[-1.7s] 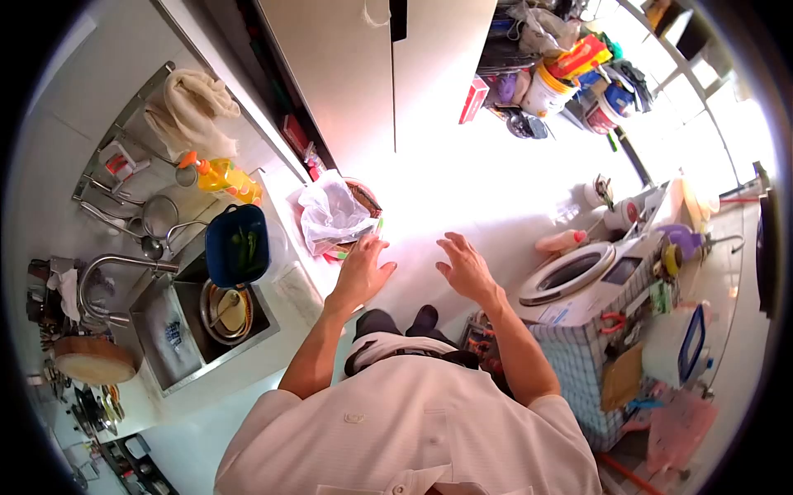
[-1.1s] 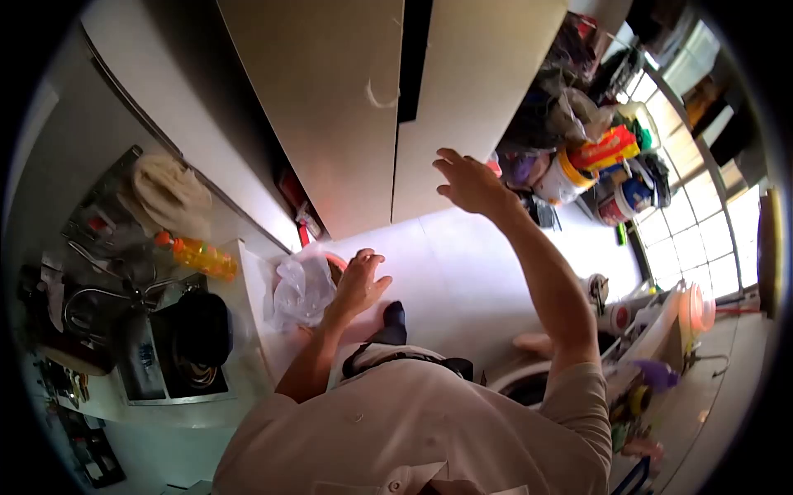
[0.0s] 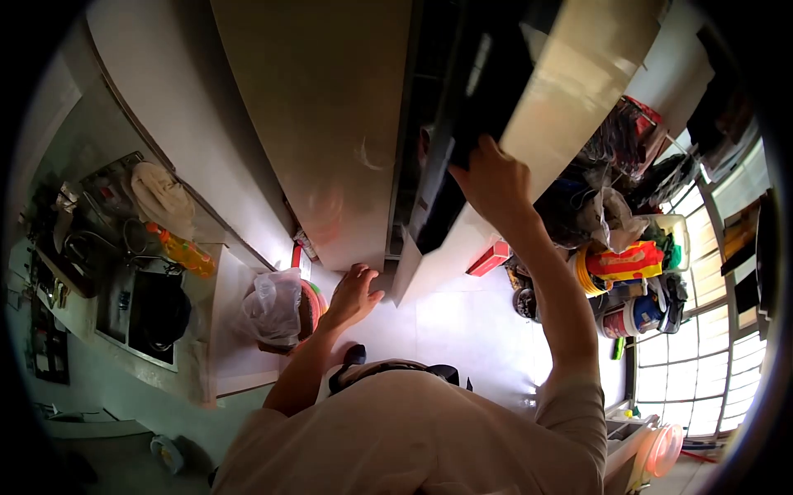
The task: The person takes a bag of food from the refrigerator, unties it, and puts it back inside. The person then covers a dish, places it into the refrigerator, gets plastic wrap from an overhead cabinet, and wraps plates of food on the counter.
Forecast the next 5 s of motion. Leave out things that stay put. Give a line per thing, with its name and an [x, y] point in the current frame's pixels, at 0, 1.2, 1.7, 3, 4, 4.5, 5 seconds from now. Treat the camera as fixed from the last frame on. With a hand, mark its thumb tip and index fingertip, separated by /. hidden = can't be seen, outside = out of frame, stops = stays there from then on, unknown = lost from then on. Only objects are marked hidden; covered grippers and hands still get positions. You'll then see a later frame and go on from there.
right refrigerator door: [520, 124] [616, 206] [623, 226] [537, 271] [537, 271] hidden hidden
clear plastic bag of orange food: hidden hidden hidden [307, 315] [198, 397] [165, 424] [130, 445]
left hand: [379, 293]/[373, 275] [470, 164]/[469, 160] [487, 130]/[488, 130] [280, 280]/[290, 289] [181, 396]/[183, 392] [173, 448]/[173, 444] [123, 452]/[125, 449]
right hand: [454, 171]/[478, 166] [647, 286]/[648, 279] [626, 316]/[637, 318] [332, 294]/[330, 293] [195, 377]/[197, 376] [155, 403]/[157, 400] [130, 437]/[131, 435]

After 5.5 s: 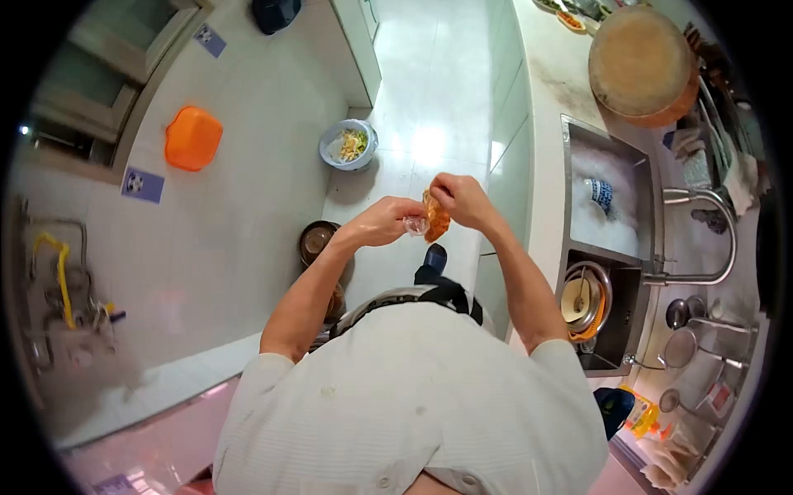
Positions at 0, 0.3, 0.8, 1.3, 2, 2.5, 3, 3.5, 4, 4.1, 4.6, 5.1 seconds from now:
clear plastic bag of orange food: [435, 218] [443, 126] [458, 16] outside [545, 5] outside outside outside outside outside [549, 6] [549, 8]
left hand: [413, 224]/[421, 223] [425, 138]/[433, 140] [439, 20]/[447, 21] outside [533, 0]/[537, 2] outside outside outside outside outside [555, 4]/[550, 7] [553, 8]/[551, 8]
right hand: [436, 188]/[436, 190] [460, 88]/[461, 92] [499, 8]/[496, 13] outside [570, 14]/[567, 16] [572, 3]/[568, 4] outside/[553, 5] outside [562, 5]/[559, 5] stops

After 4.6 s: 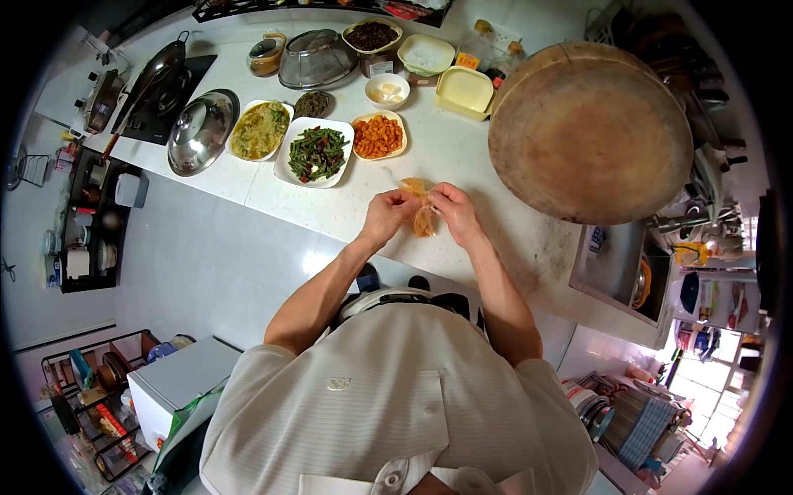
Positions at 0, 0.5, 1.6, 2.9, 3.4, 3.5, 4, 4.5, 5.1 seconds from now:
clear plastic bag of orange food: [421, 210] [423, 211] [416, 207] [397, 189] [397, 194] [396, 191] [393, 206] [382, 204] [382, 203]
small pale yellow square dish: [378, 136] [378, 136] [378, 136] [378, 136] [378, 136] [378, 136] [378, 136] [378, 136] [403, 141]
left hand: [422, 198]/[418, 206] [413, 196]/[415, 202] [394, 190]/[390, 183] [350, 195]/[357, 202] [376, 198]/[375, 193] [368, 181]/[371, 186] [352, 183]/[351, 191] [344, 186]/[358, 196] [343, 185]/[360, 198]
right hand: [434, 190]/[431, 194] [439, 195]/[435, 199] [440, 190]/[436, 192] [436, 176]/[443, 157] [422, 171]/[418, 159] [421, 180]/[415, 168] [439, 183]/[435, 175] [413, 149]/[412, 152] [431, 151]/[430, 155]

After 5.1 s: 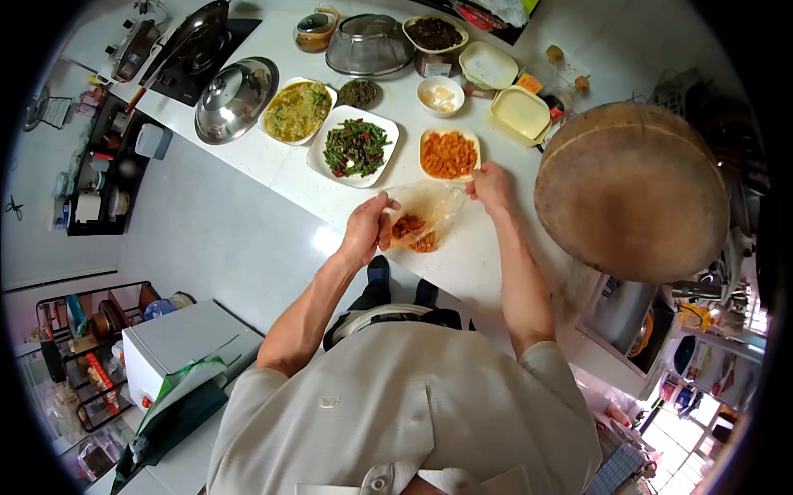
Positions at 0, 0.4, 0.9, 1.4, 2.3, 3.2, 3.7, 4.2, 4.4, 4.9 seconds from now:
clear plastic bag of orange food: [419, 223] [418, 228] [420, 236] [416, 230] [414, 226] [429, 230] [430, 230] [421, 228] [413, 226] [438, 209]
small pale yellow square dish: [449, 155] [436, 153] [414, 201] [406, 205] [426, 200] [638, 346] [639, 308] hidden hidden hidden
left hand: [381, 196]/[396, 212] [376, 189]/[396, 192] [361, 185]/[378, 182] [362, 184]/[384, 183] [369, 183]/[385, 183] [401, 190]/[417, 196] [403, 196]/[412, 196] [401, 195]/[410, 199] [385, 186]/[394, 192] [395, 186]/[395, 183]
right hand: [475, 172]/[473, 175] [470, 170]/[466, 173] [452, 201]/[455, 200] [445, 201]/[444, 198] [466, 207]/[471, 207] [615, 353]/[612, 348] [547, 293]/[543, 289] [441, 202]/[447, 206] [445, 191]/[445, 191] [494, 197]/[489, 189]

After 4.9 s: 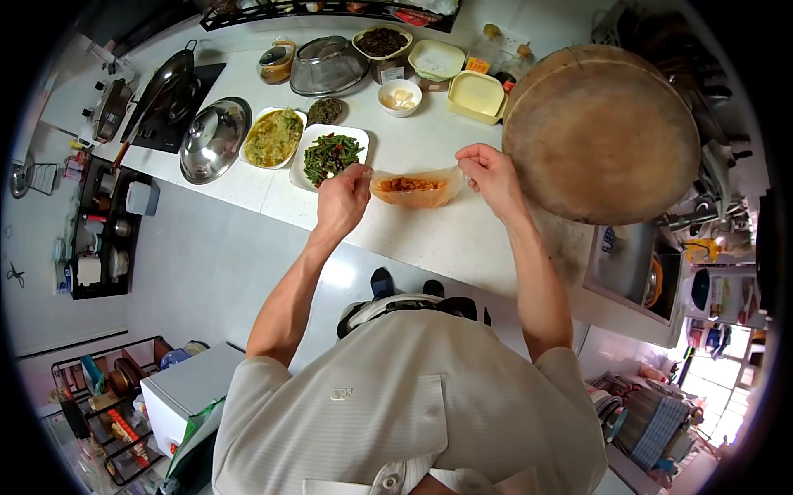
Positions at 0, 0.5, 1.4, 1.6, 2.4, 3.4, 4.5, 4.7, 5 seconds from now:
clear plastic bag of orange food: [413, 189] [414, 208] [415, 201] [413, 201] [410, 213] [410, 212] [408, 216] [412, 215] [414, 216]
left hand: [369, 177]/[370, 175] [411, 186]/[411, 189] [394, 177]/[404, 184] [391, 173]/[401, 180] [414, 199]/[418, 197] [412, 187]/[423, 194] [407, 195]/[410, 185] [409, 204]/[415, 194] [399, 187]/[407, 181]
right hand: [460, 165]/[455, 161] [415, 202]/[410, 187] [459, 186]/[457, 186] [463, 179]/[461, 180] [405, 179]/[400, 177] [418, 180]/[418, 182] [421, 194]/[416, 196] [418, 180]/[407, 176] [412, 190]/[399, 188]

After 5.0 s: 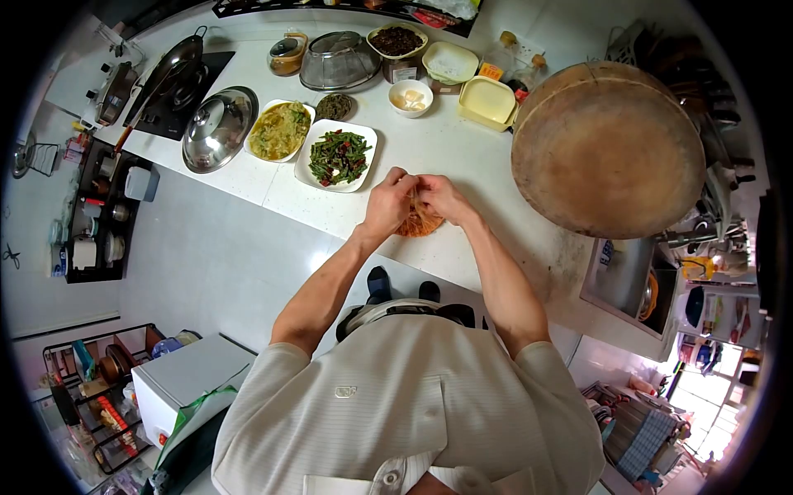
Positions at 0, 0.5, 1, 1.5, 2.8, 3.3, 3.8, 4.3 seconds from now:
clear plastic bag of orange food: [420, 219] [421, 211] [413, 212] [409, 206] [442, 160] [422, 174] [435, 190] [486, 248]
small white bowl: [410, 98] [410, 98] [410, 98] [410, 98] [415, 167] [409, 174] [426, 188] [484, 250]
left hand: [407, 190]/[416, 184] [395, 214]/[400, 209] [391, 216]/[394, 211] [398, 140]/[396, 138] [412, 179]/[407, 163] [410, 186]/[412, 170] [423, 202]/[430, 186] [482, 271]/[487, 239]
right hand: [418, 193]/[406, 190] [453, 184]/[452, 186] [428, 203]/[428, 196] [429, 204]/[431, 203] [465, 161]/[462, 163] [439, 160]/[443, 150] [461, 183]/[460, 179] [513, 256]/[513, 242]

